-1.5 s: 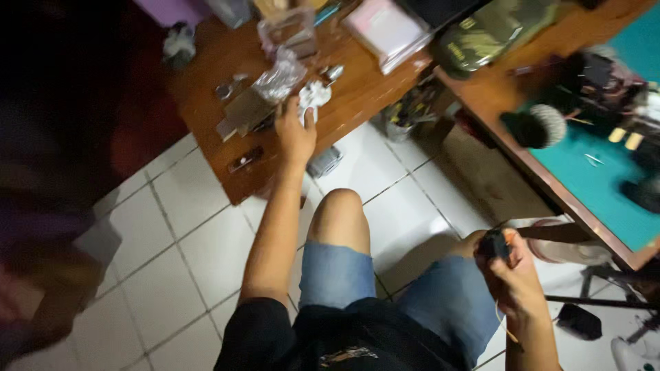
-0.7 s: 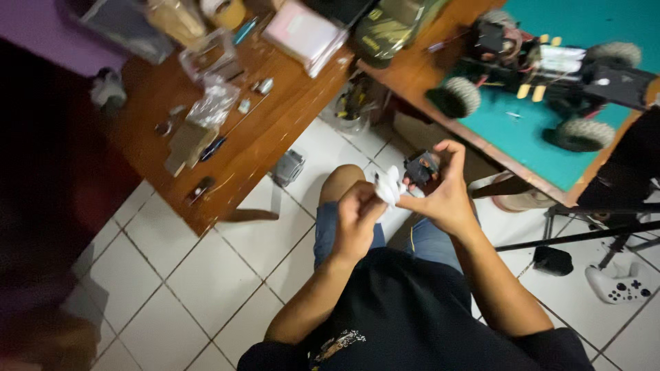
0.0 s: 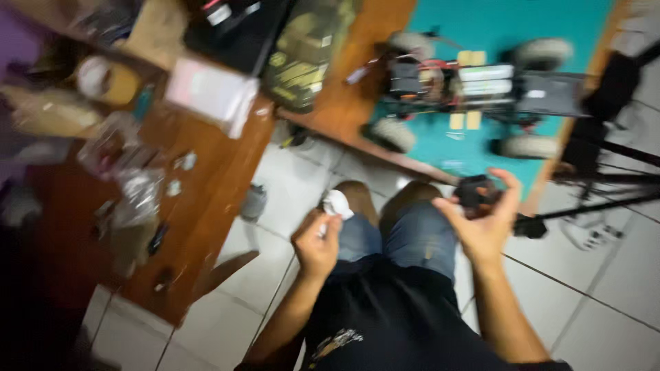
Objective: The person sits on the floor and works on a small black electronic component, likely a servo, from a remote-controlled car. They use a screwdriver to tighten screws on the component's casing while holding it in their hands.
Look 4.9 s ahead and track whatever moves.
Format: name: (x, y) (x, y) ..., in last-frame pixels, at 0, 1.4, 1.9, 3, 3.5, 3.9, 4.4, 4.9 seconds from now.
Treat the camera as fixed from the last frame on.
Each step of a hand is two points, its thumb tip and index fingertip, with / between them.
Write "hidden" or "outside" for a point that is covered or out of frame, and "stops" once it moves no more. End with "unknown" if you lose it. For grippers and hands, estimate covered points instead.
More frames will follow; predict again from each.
black servo with orange wires: (475, 194) (519, 238) (527, 241) (542, 259) (536, 270) (531, 268) (537, 238) (563, 201)
crumpled white tissue: (336, 205) (329, 119) stops
left hand: (336, 216)/(335, 216) (474, 136)/(472, 126) (463, 99)/(464, 96) (505, 234)/(511, 233) (506, 263)/(497, 245) (500, 262)/(489, 246) (525, 234)/(517, 223) (559, 190)/(554, 178)
right hand: (438, 204)/(490, 174) (554, 230)/(510, 215) (533, 244)/(525, 215) (526, 266)/(548, 245) (530, 276)/(554, 258) (532, 269)/(543, 260) (533, 255)/(545, 230) (554, 208)/(574, 181)

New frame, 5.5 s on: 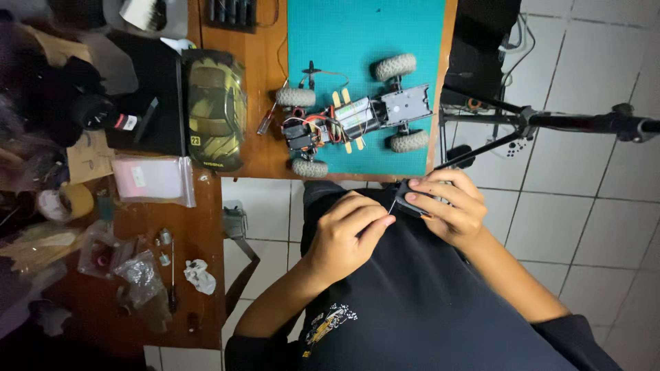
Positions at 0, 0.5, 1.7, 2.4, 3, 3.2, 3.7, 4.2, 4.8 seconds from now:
black servo with orange wires: (410, 199) (417, 196) (435, 189) (416, 181) (413, 179) (413, 179) (412, 181) (405, 185) (403, 186)
left hand: (391, 216)/(384, 213) (400, 208)/(397, 196) (360, 154)/(354, 146) (370, 179)/(373, 175) (375, 179)/(373, 173) (389, 178)/(387, 173) (392, 181)/(392, 177) (387, 185)/(388, 180) (386, 189)/(386, 181)
right hand: (411, 204)/(412, 191) (416, 200)/(416, 189) (434, 194)/(437, 177) (409, 187)/(415, 167) (407, 188)/(412, 166) (406, 189)/(412, 167) (405, 189)/(411, 167) (401, 196)/(405, 175) (401, 198)/(405, 177)

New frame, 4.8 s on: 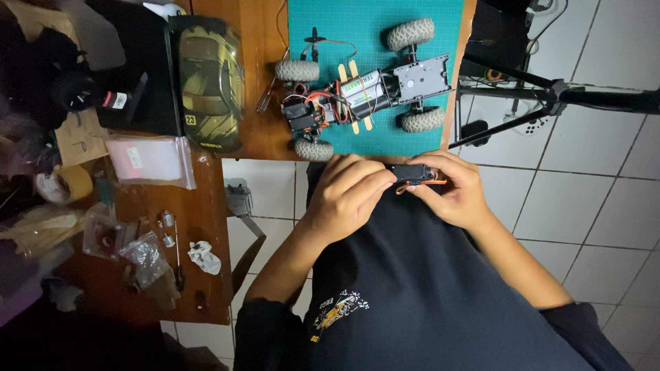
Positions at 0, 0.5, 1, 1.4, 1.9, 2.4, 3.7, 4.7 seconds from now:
black servo with orange wires: (409, 173) (410, 176) (411, 182) (415, 186) (414, 192) stops
long thin silver screw: hidden hidden (394, 192) (395, 197) (393, 201) stops
left hand: (390, 182)/(391, 174) (384, 178)/(387, 175) (386, 185)/(382, 179) (387, 188)/(395, 185) (381, 193)/(393, 188) (381, 194)/(390, 187) (377, 202)/(375, 198) (383, 200)/(375, 198)
right hand: (407, 186)/(412, 163) (410, 191)/(410, 167) (414, 195)/(405, 177) (415, 198)/(407, 181) (417, 199)/(413, 196) (418, 197)/(413, 194) (412, 201)/(402, 194) (415, 199)/(403, 189)

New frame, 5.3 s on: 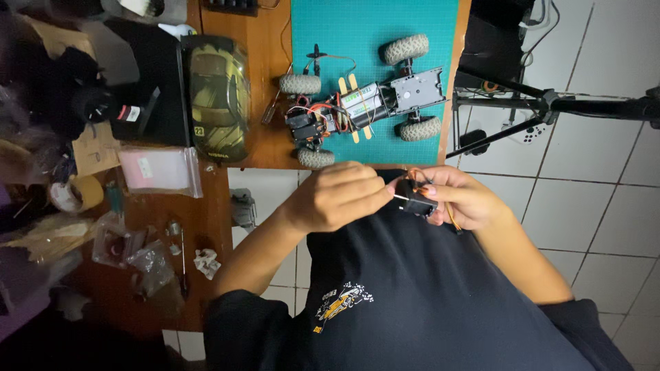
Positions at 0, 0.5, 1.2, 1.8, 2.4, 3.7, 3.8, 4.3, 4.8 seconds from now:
black servo with orange wires: (416, 198) (420, 198) (415, 200) (415, 200) (414, 199) (411, 201) (411, 203) (417, 192) (412, 181)
long thin silver screw: (400, 197) (398, 209) (396, 211) (396, 209) (396, 209) (393, 210) (394, 214) (387, 211) (394, 188)
left hand: (384, 199)/(388, 190) (386, 207)/(386, 204) (384, 210)/(382, 203) (384, 209)/(378, 206) (387, 212)/(383, 207) (386, 215)/(382, 208) (387, 218)/(383, 209) (378, 210)/(370, 211) (291, 127)/(286, 122)
right hand: (427, 187)/(403, 186) (424, 197)/(401, 185) (418, 196)/(396, 189) (417, 195)/(396, 188) (416, 197)/(395, 188) (413, 199)/(393, 191) (413, 199)/(391, 193) (419, 193)/(404, 186) (415, 182)/(396, 170)

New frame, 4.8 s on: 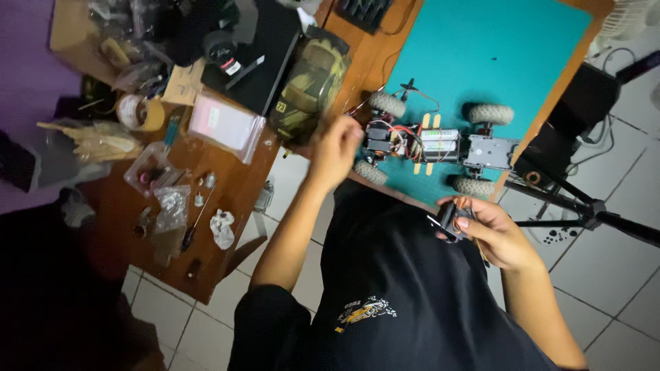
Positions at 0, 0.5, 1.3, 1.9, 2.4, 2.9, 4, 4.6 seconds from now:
black servo with orange wires: (453, 220) (458, 206) (469, 204) (469, 209) (460, 212) stops
screwdriver with clear and red handle: (354, 110) (332, 112) (377, 211) (378, 212) (375, 213) (371, 210) (375, 213) (378, 215)
long thin silver screw: (433, 220) (437, 211) (445, 214) (447, 220) (438, 221) (437, 219) hidden hidden
left hand: (361, 132)/(358, 126) (333, 123)/(328, 121) (383, 208)/(379, 203) (380, 210)/(379, 201) (380, 211)/(375, 205) (376, 207)/(372, 201) (379, 214)/(379, 199) (377, 206)/(381, 202)
right hand: (457, 221)/(440, 205) (445, 228)/(452, 188) (447, 222)/(461, 187) (446, 226)/(457, 192) (437, 229)/(448, 197) (435, 227)/(445, 194) (429, 230)/(440, 197) (436, 231)/(446, 197)

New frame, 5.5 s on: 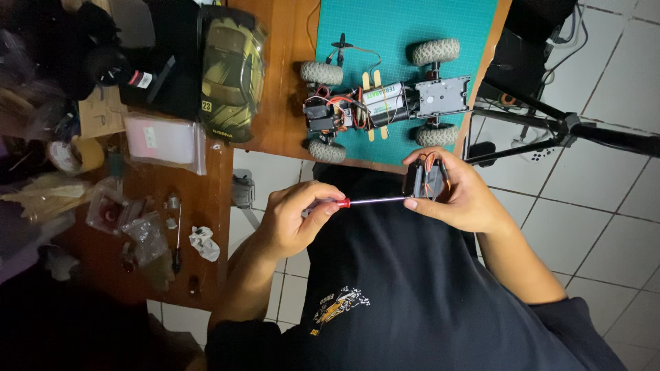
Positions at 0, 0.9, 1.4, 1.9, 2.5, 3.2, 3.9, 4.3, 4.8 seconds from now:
screwdriver with clear and red handle: (343, 203) (345, 197) (345, 198) (349, 198) (357, 198) (356, 194) (353, 194) (367, 197) (363, 199)
left hand: (336, 202)/(337, 195) (345, 213)/(339, 189) (346, 201)/(342, 197) (352, 204)/(344, 198) (357, 208)/(349, 199) (361, 208)/(356, 194) (358, 196)/(353, 194) (367, 207)/(350, 206) (360, 191)/(358, 211)
right hand: (407, 205)/(409, 165) (405, 205)/(415, 169) (403, 202)/(408, 162) (401, 197)/(408, 153) (405, 193)/(415, 151) (402, 187)/(414, 147) (404, 186)/(417, 148) (407, 186)/(421, 149) (411, 187)/(426, 150)

